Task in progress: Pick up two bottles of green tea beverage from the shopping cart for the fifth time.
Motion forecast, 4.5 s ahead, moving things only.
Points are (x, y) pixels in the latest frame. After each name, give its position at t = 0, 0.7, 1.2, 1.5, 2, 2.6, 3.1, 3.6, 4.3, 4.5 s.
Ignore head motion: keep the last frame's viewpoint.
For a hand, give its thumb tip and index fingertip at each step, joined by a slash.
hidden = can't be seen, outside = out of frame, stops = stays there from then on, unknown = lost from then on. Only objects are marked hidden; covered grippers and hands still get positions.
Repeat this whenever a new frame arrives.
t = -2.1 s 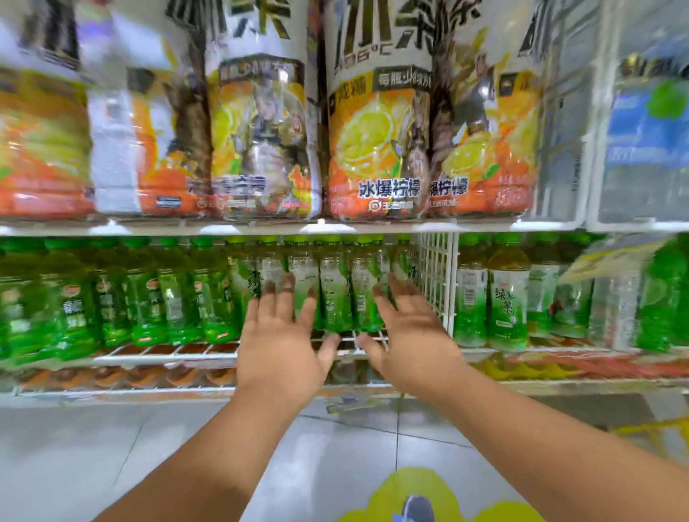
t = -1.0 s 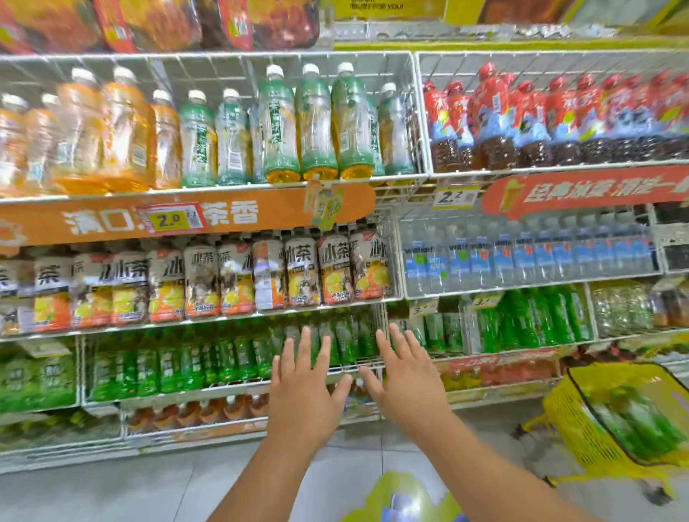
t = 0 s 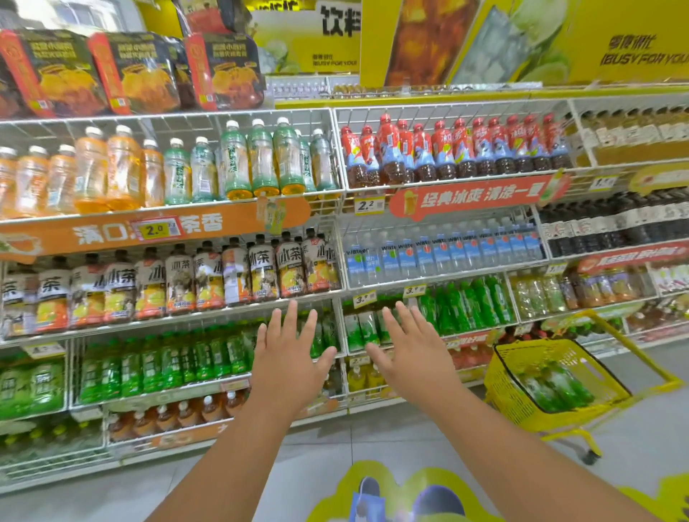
green tea bottle: hidden hidden hidden hidden hidden hidden (547, 347) (518, 377) (515, 388) (521, 381)
green tea bottle: hidden hidden hidden hidden hidden (567, 374) (567, 374) (556, 374) (553, 383) (559, 375)
left hand: (333, 342)/(313, 305) (486, 360)/(471, 316) (676, 356)/(631, 322) (684, 330)/(647, 300) (626, 286)/(604, 265) (591, 301)/(563, 290) (560, 350)/(537, 340) (533, 383)/(508, 376) (528, 390)/(507, 386) (531, 384)/(515, 379)
right hand: (369, 341)/(387, 304) (523, 371)/(543, 340) outside outside (674, 289)/(676, 277) (622, 303)/(615, 284) (577, 348)/(570, 330) (552, 379)/(556, 368) (553, 388)/(553, 374) (556, 379)/(555, 374)

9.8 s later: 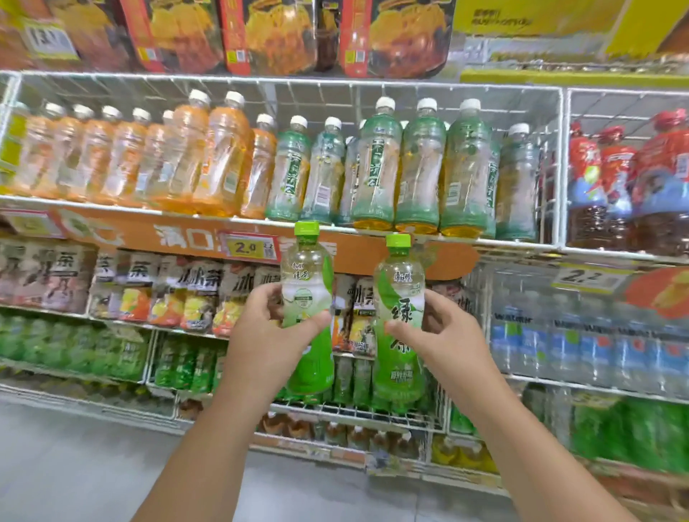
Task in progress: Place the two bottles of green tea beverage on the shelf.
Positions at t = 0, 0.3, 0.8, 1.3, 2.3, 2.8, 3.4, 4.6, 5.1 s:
green tea bottle: (307, 309) (342, 338) (358, 422) (371, 425) (376, 386) (376, 389) (389, 390) (429, 384) (429, 389)
green tea bottle: (399, 320) (417, 364) (412, 434) (416, 433) (419, 381) stops
left hand: (330, 311)/(294, 289) (357, 348)/(333, 322) (370, 438)/(355, 414) (381, 432)/(368, 417) (383, 390)/(370, 378) (384, 391)/(370, 380) (392, 398)/(379, 376) (367, 401)/(359, 375) (371, 400)/(361, 377)
right hand: (387, 319)/(415, 281) (400, 360)/(433, 332) (402, 445)/(411, 423) (408, 439)/(415, 429) (413, 382)/(423, 375) (408, 383)/(426, 374) (382, 391)/(386, 392) (422, 387)/(443, 380) (415, 401)/(430, 387)

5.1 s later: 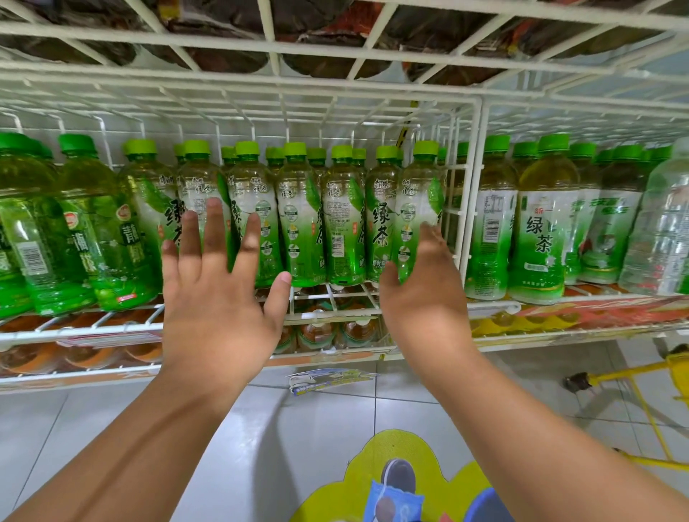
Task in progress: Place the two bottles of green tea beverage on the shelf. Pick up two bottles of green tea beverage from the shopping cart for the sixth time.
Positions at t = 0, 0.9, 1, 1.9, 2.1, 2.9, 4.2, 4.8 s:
left hand: (279, 275)/(247, 221) (317, 495)/(229, 353) outside/(224, 474) unknown
right hand: (394, 256)/(425, 217) (482, 484)/(479, 332) outside/(561, 406) unknown

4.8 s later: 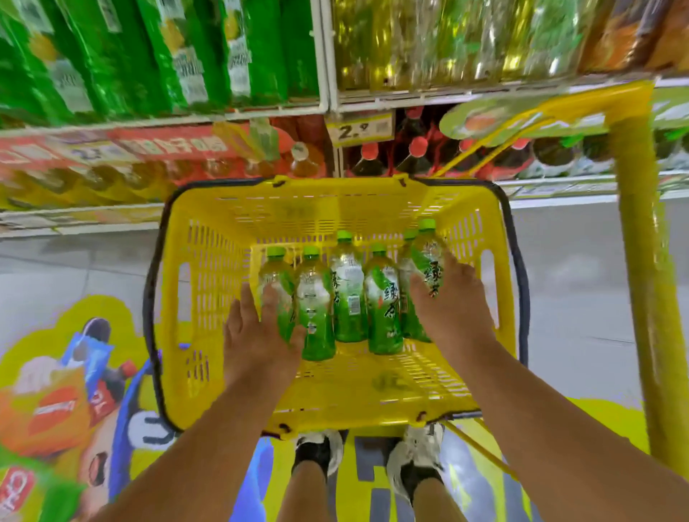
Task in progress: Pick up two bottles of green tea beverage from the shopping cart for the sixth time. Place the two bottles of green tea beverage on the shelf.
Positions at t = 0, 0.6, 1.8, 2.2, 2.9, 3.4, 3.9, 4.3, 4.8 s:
left hand: (301, 320)/(264, 279) (296, 311)/(272, 306) unknown
right hand: (415, 274)/(445, 244) (412, 289)/(449, 267) unknown

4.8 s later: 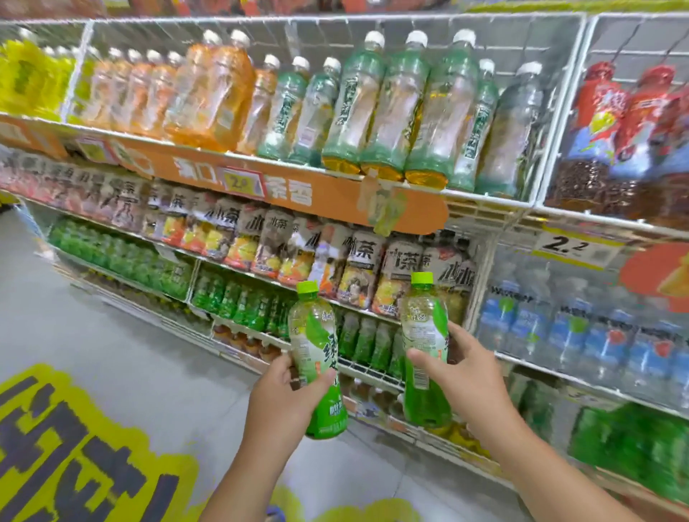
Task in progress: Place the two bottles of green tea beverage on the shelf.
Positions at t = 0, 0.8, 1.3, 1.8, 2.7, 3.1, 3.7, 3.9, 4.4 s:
green tea bottle: (317, 361) (326, 368) (349, 371) (352, 363) (369, 340) (389, 337) stops
green tea bottle: (426, 350) (371, 403) (393, 381) (413, 345) (410, 350) stops
left hand: (335, 373)/(321, 361) (329, 378)/(327, 368) (353, 379)/(350, 368) (356, 372)/(352, 359) (378, 348)/(367, 346) (397, 347)/(379, 341) (387, 357)/(375, 335) (378, 361)/(372, 336) (361, 380)/(357, 352)
right hand: (410, 349)/(431, 320) (355, 402)/(373, 387) (380, 373)/(395, 371) (395, 342)/(417, 341) (396, 365)/(413, 350) (398, 374)/(415, 356) (398, 373)/(414, 354) (395, 373)/(412, 354) (389, 392)/(408, 374)

